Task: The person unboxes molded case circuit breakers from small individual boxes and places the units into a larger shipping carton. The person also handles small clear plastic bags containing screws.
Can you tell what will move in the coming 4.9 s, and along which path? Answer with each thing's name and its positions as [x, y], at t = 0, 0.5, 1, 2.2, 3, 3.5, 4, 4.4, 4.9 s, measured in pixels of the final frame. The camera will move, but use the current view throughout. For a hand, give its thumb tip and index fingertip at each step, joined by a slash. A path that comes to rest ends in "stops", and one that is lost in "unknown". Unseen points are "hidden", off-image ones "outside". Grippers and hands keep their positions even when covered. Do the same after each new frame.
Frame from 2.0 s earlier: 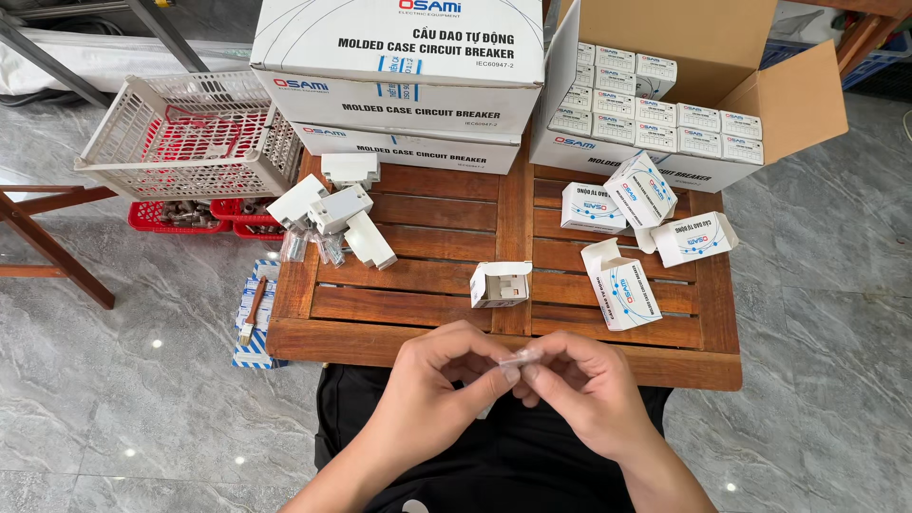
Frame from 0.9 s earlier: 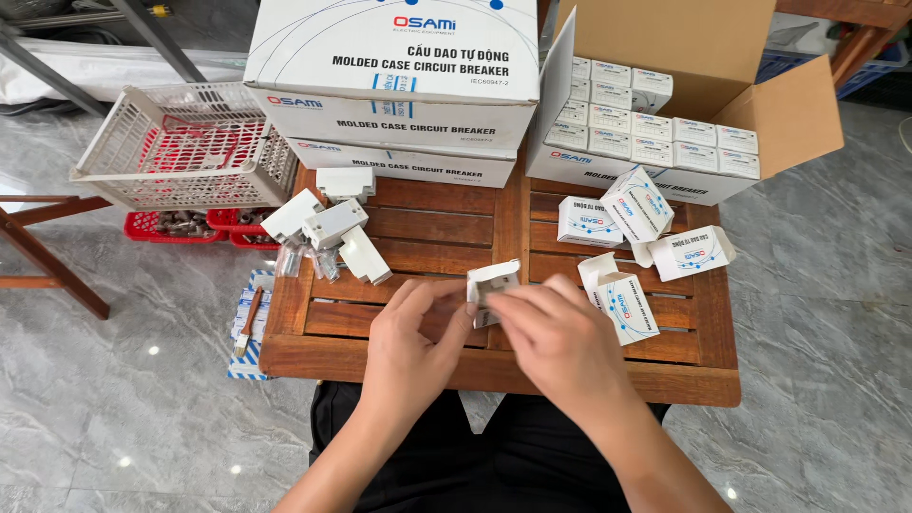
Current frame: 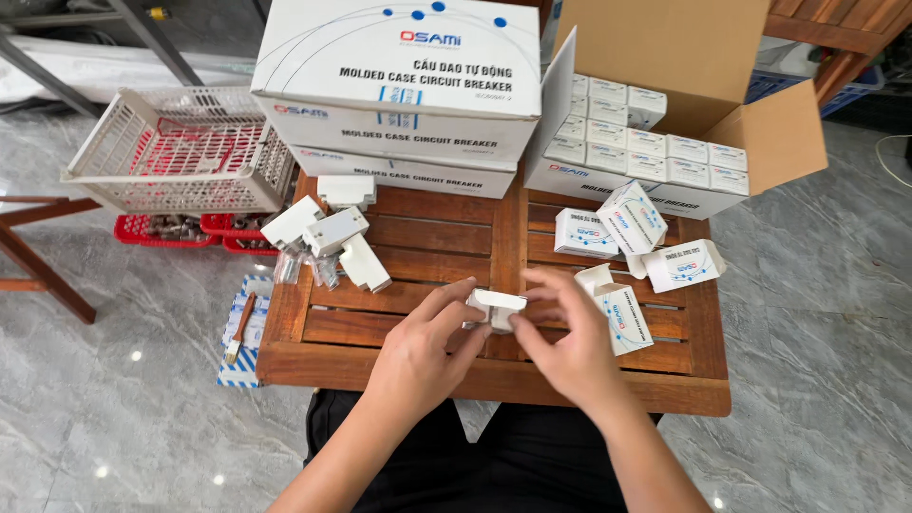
small white OSAMI breaker box: [496, 309] [498, 310] [499, 310] [657, 108] [644, 123] stops
small white OSAMI breaker box: [623, 316] [623, 316] [623, 316] [623, 316] [613, 318] [564, 331] [580, 319] stops
white circuit breaker: [335, 229] [335, 229] [335, 229] [335, 229] [335, 229] [334, 232] [460, 347] [496, 334] [531, 340]
left hand: [482, 332]/[481, 319] [481, 329]/[489, 313] [470, 329]/[484, 320] [496, 380]/[502, 370] [311, 280]/[303, 257] [329, 249]/[324, 220] [477, 358]/[465, 321] [502, 350]/[500, 314] [491, 381]/[499, 282]
right hand: [516, 321]/[526, 274] [498, 331]/[490, 321] [502, 335]/[493, 324] [657, 130]/[651, 93] [594, 343]/[623, 292] [541, 340]/[555, 301] [478, 373]/[467, 326] [480, 368]/[487, 320] [526, 368]/[529, 304]

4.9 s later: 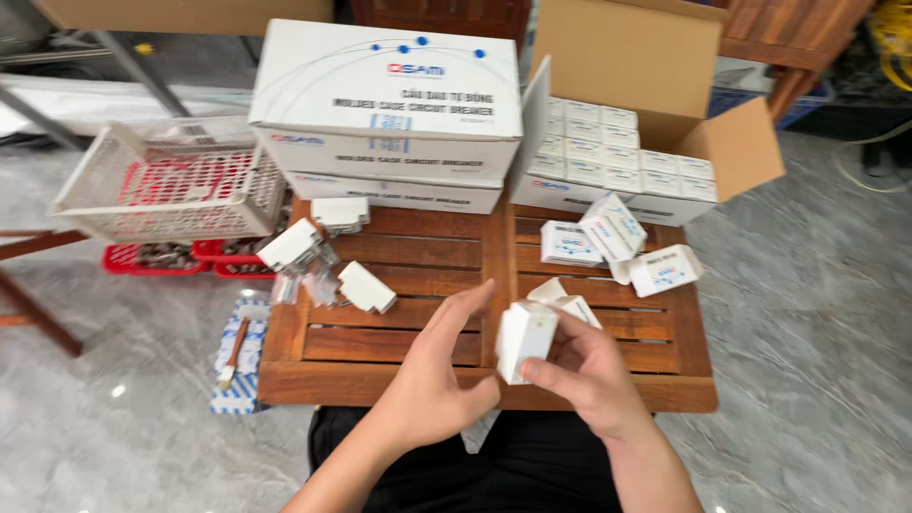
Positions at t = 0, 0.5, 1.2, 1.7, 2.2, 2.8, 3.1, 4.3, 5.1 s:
white circuit breaker: [526, 341] [510, 343] [504, 357] [522, 346] [516, 358] [519, 352] [512, 348] [501, 368] [489, 361]
left hand: [490, 378]/[494, 284] [517, 374]/[503, 310] [506, 373]/[506, 334] [520, 392]/[489, 301] [508, 375]/[524, 348] [505, 382]/[500, 308] [520, 371]/[509, 316] [479, 329]/[512, 360] [465, 322]/[515, 351]
right hand: [522, 366]/[522, 307] [536, 364]/[524, 301] [504, 384]/[505, 331] [518, 381]/[526, 317] [521, 382]/[514, 312] [512, 382]/[515, 329] [523, 358]/[516, 317] [501, 368]/[504, 337] [484, 386]/[491, 363]

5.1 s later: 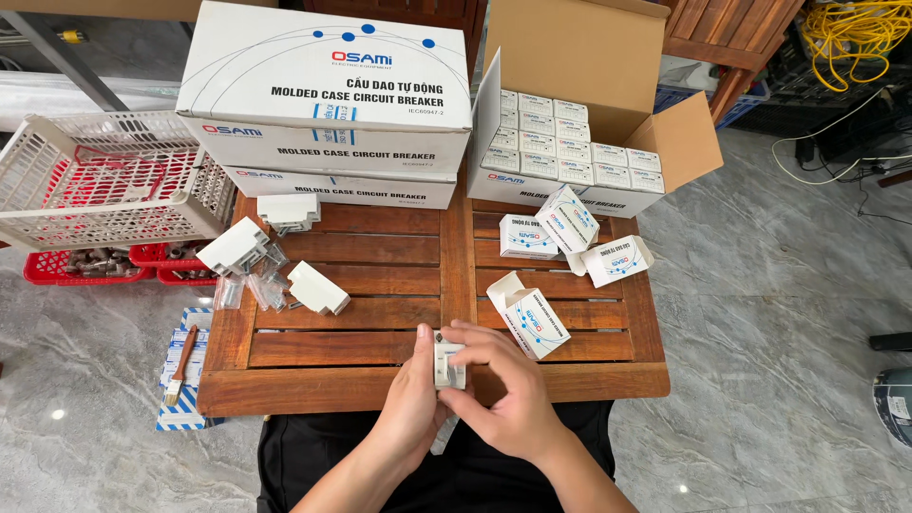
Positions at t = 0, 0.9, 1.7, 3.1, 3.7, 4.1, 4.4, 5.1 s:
small white OSAMI breaker box: [533, 321] [533, 321] [537, 321] [502, 325] [489, 330] [493, 340] stops
white circuit breaker: [449, 362] [438, 359] [577, 319] [539, 340] [486, 345] [498, 346] [506, 346] [506, 346]
small clear bag of screws: [266, 291] [266, 291] [266, 291] [266, 291] [266, 291] [266, 291] [259, 287] [434, 436]
left hand: [423, 323]/[476, 350] [414, 321]/[468, 352] [542, 356]/[533, 289] [489, 356]/[497, 345] [485, 365]/[486, 330] [356, 322]/[365, 320] [263, 288]/[250, 294] [428, 426]/[428, 423]
right hand: [443, 389]/[449, 365] [436, 391]/[444, 382] [586, 334]/[573, 303] [548, 372]/[542, 324] [504, 356]/[513, 344] [507, 356]/[510, 352] [514, 362]/[514, 361] [447, 440]/[437, 388]

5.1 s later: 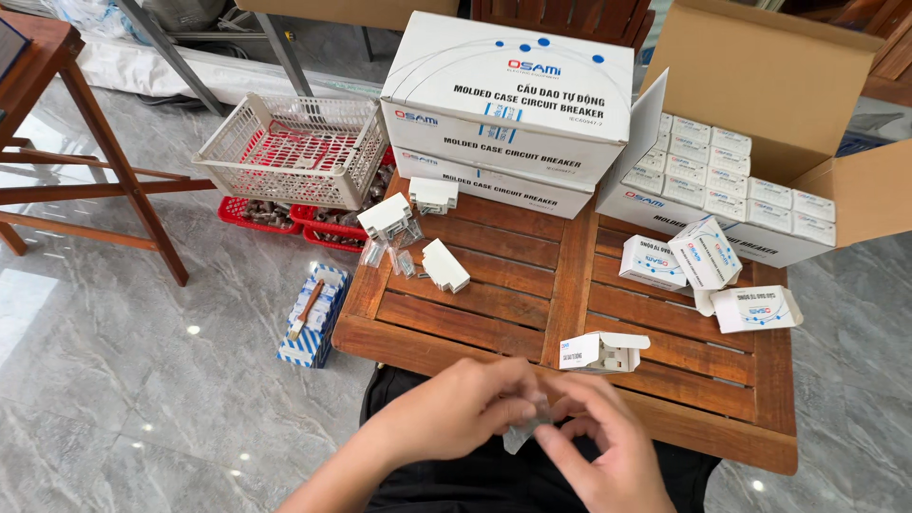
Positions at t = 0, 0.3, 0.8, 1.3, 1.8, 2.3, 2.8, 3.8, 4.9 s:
small white OSAMI breaker box: [603, 353] [603, 353] [603, 353] [603, 353] [603, 353] [608, 350] [606, 344] [617, 359] [803, 151]
small clear bag of screws: [524, 423] [556, 407] [560, 418] [573, 402] [591, 406] hidden hidden hidden hidden
left hand: [529, 408]/[529, 405] [559, 411]/[552, 394] [550, 406]/[546, 400] [572, 397]/[571, 397] [591, 397]/[594, 399] [604, 353]/[590, 335] [585, 352]/[595, 340] [604, 377]/[621, 357] [467, 297]/[446, 240]
right hand: [539, 429]/[538, 378] [548, 421]/[549, 407] [545, 436]/[549, 398] [574, 422]/[582, 390] [589, 419]/[600, 390] [618, 371]/[620, 359] [596, 356]/[594, 351] [620, 385]/[619, 354] [815, 160]/[822, 124]

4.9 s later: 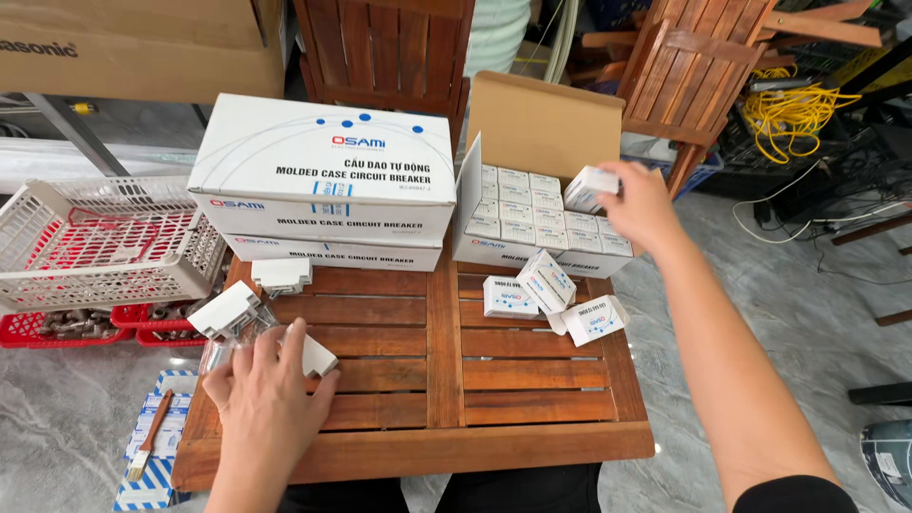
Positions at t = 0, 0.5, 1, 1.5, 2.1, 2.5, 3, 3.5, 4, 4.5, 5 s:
white circuit breaker: [316, 356] [380, 389] [438, 406] [482, 402] [477, 401] [497, 404] [498, 415] [498, 415] [480, 416] [494, 411] [481, 411]
left hand: [334, 378]/[299, 323] [399, 410]/[377, 354] [446, 436]/[430, 378] [472, 445]/[488, 363] [481, 445]/[468, 360] [492, 434]/[486, 369] [469, 432]/[468, 359] [483, 438]/[472, 366] [486, 462]/[482, 367] [486, 430]/[490, 375] [471, 410]/[476, 378]
right hand: [600, 195]/[598, 166] [574, 207]/[570, 189] [577, 223]/[576, 216] [487, 416]/[480, 372] [521, 404]/[496, 360] [489, 436]/[501, 379] [498, 463]/[501, 368] [486, 452]/[490, 391] [497, 439]/[471, 388] [500, 435]/[490, 365] [470, 462]/[480, 371]

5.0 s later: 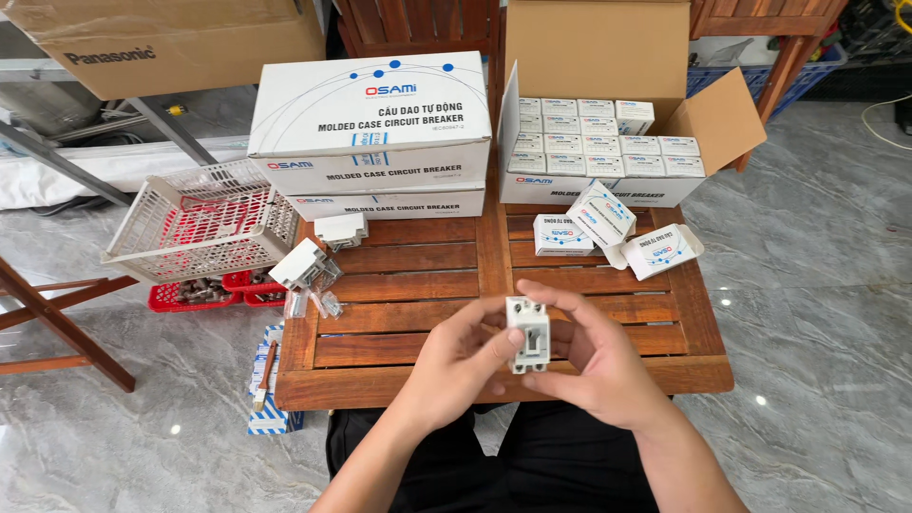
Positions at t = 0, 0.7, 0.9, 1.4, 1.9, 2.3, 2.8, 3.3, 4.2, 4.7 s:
white circuit breaker: [529, 335] [518, 313] [531, 318] [518, 327] [531, 337] [531, 331] [547, 340] [551, 325] [667, 309] [714, 304]
small white OSAMI breaker box: [601, 215] [601, 215] [601, 215] [601, 215] [601, 215] [601, 215] [601, 215] [601, 215] [611, 197] [613, 271]
small white OSAMI breaker box: [661, 251] [661, 251] [661, 251] [661, 251] [661, 251] [661, 251] [661, 251] [661, 251] [661, 251] [698, 271]
left hand: [519, 335]/[525, 308] [533, 351]/[511, 271] [531, 369]/[519, 266] [491, 296]/[531, 329] [510, 302]/[558, 312] [502, 302]/[554, 309] [524, 304]/[567, 328] [527, 296]/[573, 317] [609, 246]/[654, 216] [593, 304]/[614, 269]
right hand: [523, 384]/[527, 299] [551, 344]/[525, 304] [532, 360]/[537, 292] [520, 353]/[525, 308] [534, 341]/[539, 318] [527, 363]/[543, 354] [550, 341]/[552, 323] [547, 358]/[562, 324] [677, 333]/[680, 292] [744, 319]/[704, 298]

